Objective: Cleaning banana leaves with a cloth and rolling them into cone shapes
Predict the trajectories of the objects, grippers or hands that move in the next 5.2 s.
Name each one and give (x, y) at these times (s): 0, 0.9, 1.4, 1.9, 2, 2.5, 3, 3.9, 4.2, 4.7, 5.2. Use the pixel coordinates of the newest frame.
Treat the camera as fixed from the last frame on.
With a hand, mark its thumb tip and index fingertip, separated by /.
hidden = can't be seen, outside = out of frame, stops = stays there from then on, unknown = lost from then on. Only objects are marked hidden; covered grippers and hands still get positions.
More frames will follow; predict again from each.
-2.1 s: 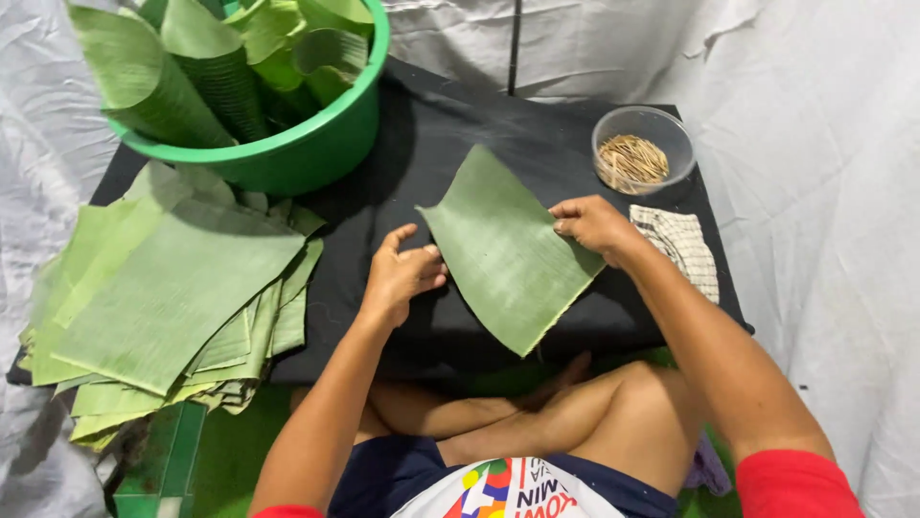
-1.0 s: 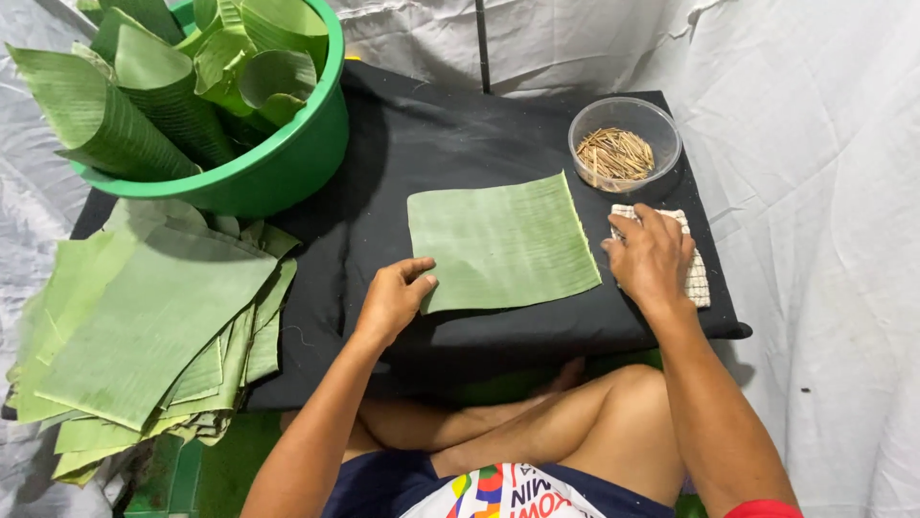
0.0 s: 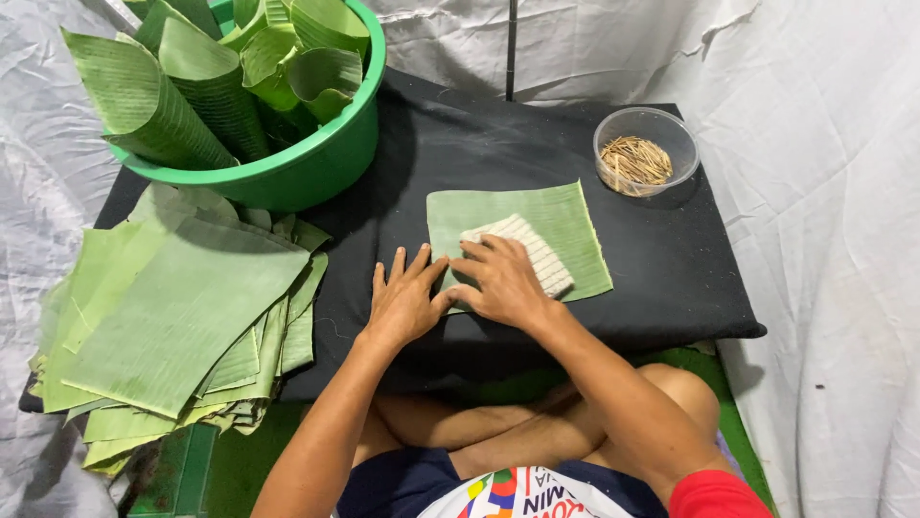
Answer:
white checkered cloth: (519, 258) (523, 251) (563, 248) (540, 236) (560, 229) (499, 232) (556, 207) (543, 206) (521, 224) (548, 220) (562, 220)
left hand: (454, 290)/(443, 261) (458, 305)/(441, 250) (457, 308)/(443, 251) (456, 308)/(440, 252) (456, 308)/(440, 252) (456, 310)/(442, 252) (458, 310)/(442, 253) (458, 309)/(442, 253) (456, 309)/(441, 253) (451, 279)/(442, 252) (444, 288)/(441, 253)
right hand: (451, 290)/(453, 264) (499, 267)/(509, 237) (533, 261)/(546, 234) (510, 251)/(524, 220) (527, 242)/(544, 212) (471, 249)/(481, 220) (530, 214)/(541, 190) (515, 215)/(527, 190) (489, 236)/(502, 210) (512, 219)/(515, 197) (524, 218)/(528, 197)

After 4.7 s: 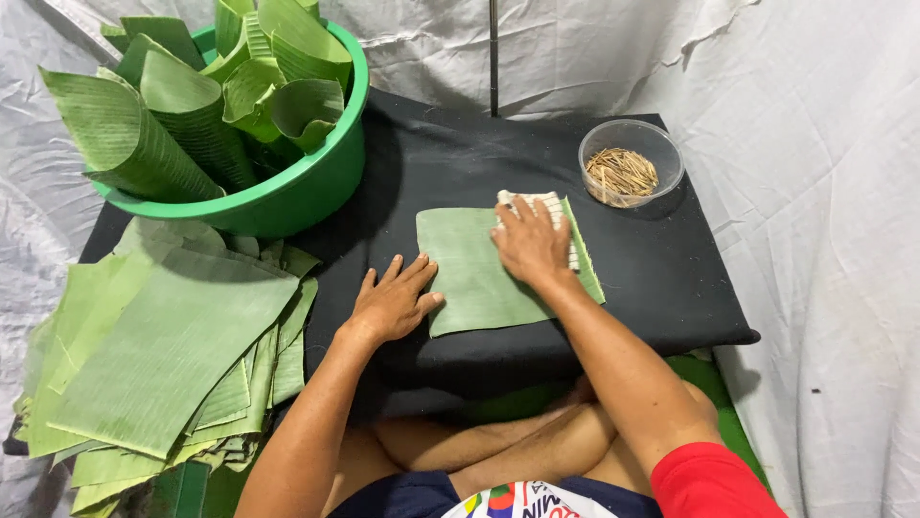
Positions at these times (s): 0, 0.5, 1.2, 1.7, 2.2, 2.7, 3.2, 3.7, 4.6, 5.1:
white checkered cloth: (536, 230) (550, 230) (533, 253) (512, 264) (506, 279) (562, 265) (475, 268) (549, 242) (537, 229) (485, 232)
left hand: (441, 294)/(431, 267) (434, 303)/(430, 267) (434, 304)/(428, 267) (437, 306)/(429, 268) (443, 314)/(430, 267) stops
right hand: (500, 231)/(502, 209) (512, 229)/(516, 208) (505, 261)/(506, 238) (494, 260)/(492, 250) (482, 289)/(482, 266) (535, 273)/(536, 252) (453, 269)/(454, 254) (525, 244)/(526, 227) (501, 236)/(514, 211) (466, 230)/(466, 216)

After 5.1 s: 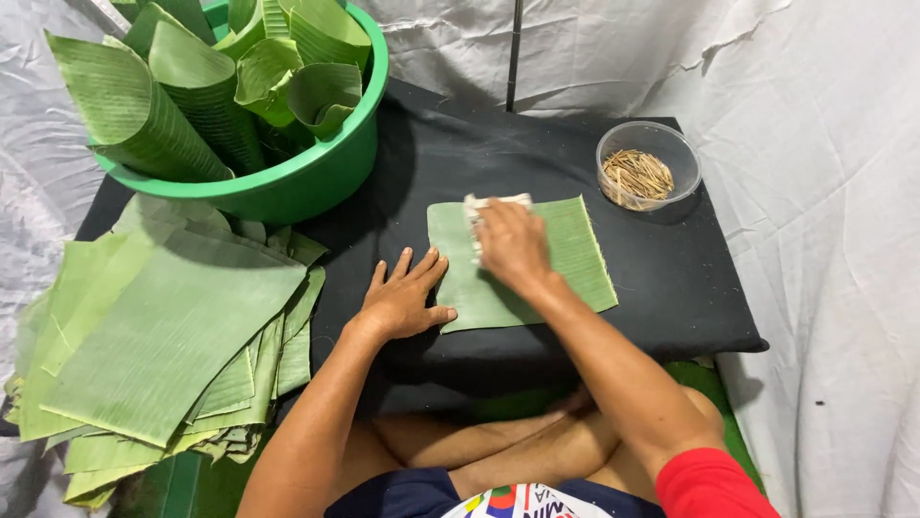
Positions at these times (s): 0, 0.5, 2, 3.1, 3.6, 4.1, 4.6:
white checkered cloth: (499, 229) (529, 219) (528, 265) (494, 301) (560, 290) (570, 286) (552, 283)
right hand: (480, 226)/(480, 212) (506, 218)/(508, 200) (508, 260)/(506, 246) (471, 305)/(473, 283) (532, 296)/(536, 275) (550, 280)/(550, 264) (526, 288)/(528, 268)

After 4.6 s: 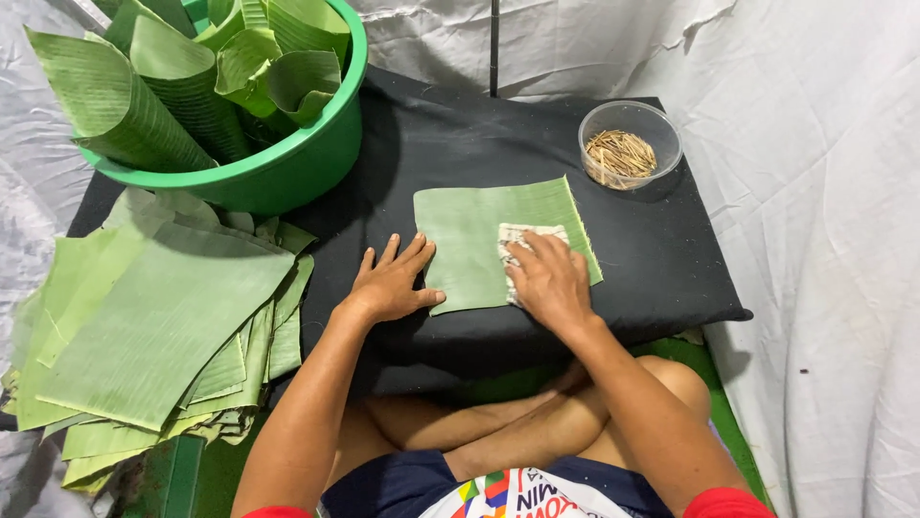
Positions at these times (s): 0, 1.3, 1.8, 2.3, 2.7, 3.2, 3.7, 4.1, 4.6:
white checkered cloth: (535, 263) (564, 231) (491, 244) (552, 221) (474, 230) (548, 202) (467, 223) (533, 202) (480, 238)
right hand: (509, 268)/(511, 250) (539, 233)/(540, 215) (466, 251)/(468, 229) (528, 218)/(531, 204) (449, 237)/(453, 216) (524, 203)/(528, 187) (446, 226)/(447, 206) (509, 202)/(512, 183) (456, 242)/(456, 221)

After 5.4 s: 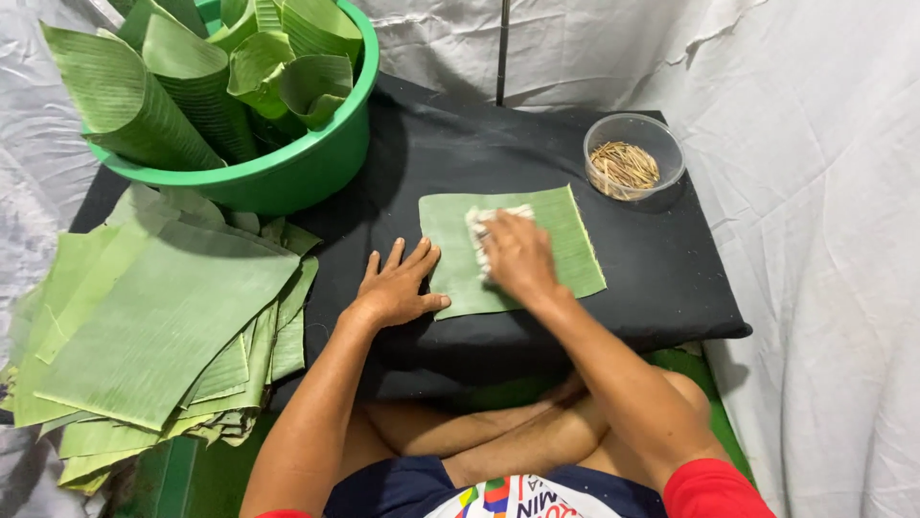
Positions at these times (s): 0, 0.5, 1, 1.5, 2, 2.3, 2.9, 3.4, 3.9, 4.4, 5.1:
flat rectangular banana leaf piece: (512, 250) (512, 250) (512, 250) (512, 250) (512, 250) (512, 250) (512, 250) (515, 256) (521, 254) (508, 218) (496, 240)
white checkered cloth: (502, 243) (533, 247) (510, 275) (595, 266) (485, 282) (520, 272) (640, 256) (649, 266) (649, 266) (649, 266) (647, 249)
left hand: (449, 300)/(433, 250) (448, 301)/(434, 251) (450, 300)/(435, 252) (450, 303)/(433, 255) (448, 301)/(433, 253) (453, 301)/(435, 253) (444, 253)/(440, 230) (453, 249)/(449, 193) (442, 220)/(443, 197) (427, 255)/(441, 251) (434, 282)/(437, 260)
right hand: (484, 237)/(482, 225) (512, 247)/(514, 228) (485, 284)/(488, 261) (571, 268)/(575, 249) (466, 283)/(465, 265) (501, 276)/(500, 260) (602, 247)/(606, 226) (558, 215)/(572, 189) (591, 206)/(584, 191) (609, 243)/(595, 236) (642, 255)/(637, 242)

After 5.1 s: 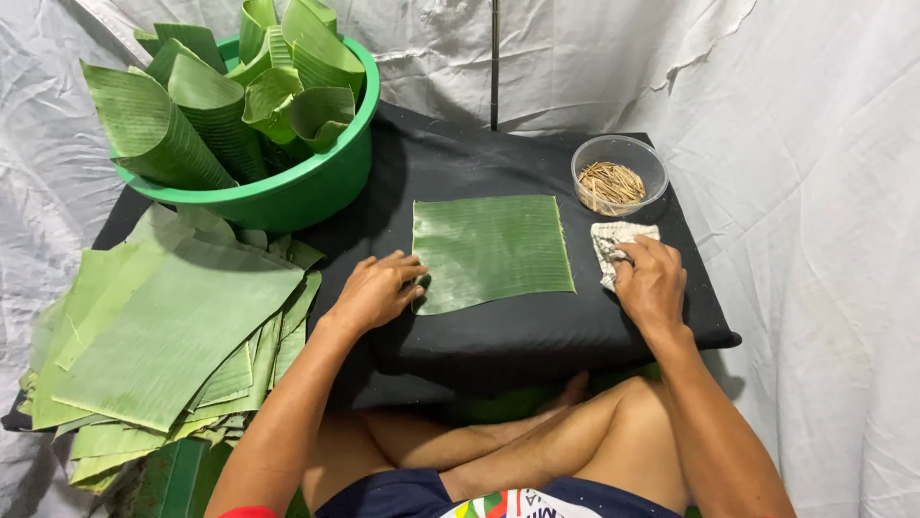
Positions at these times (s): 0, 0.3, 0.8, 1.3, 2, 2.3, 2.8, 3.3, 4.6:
white checkered cloth: (627, 258) (517, 253) (483, 258) (546, 250) (531, 240) (524, 242) (500, 223) (527, 221) (458, 251)
left hand: (423, 292)/(426, 272) (416, 304)/(413, 264) stops
right hand: (623, 264)/(618, 251) (521, 264)/(514, 250) (466, 269)/(469, 245) (532, 252)/(533, 239) (516, 240)/(518, 224) (512, 241)/(511, 226) (487, 225)/(488, 208) (506, 225)/(516, 207) (440, 257)/(446, 236)

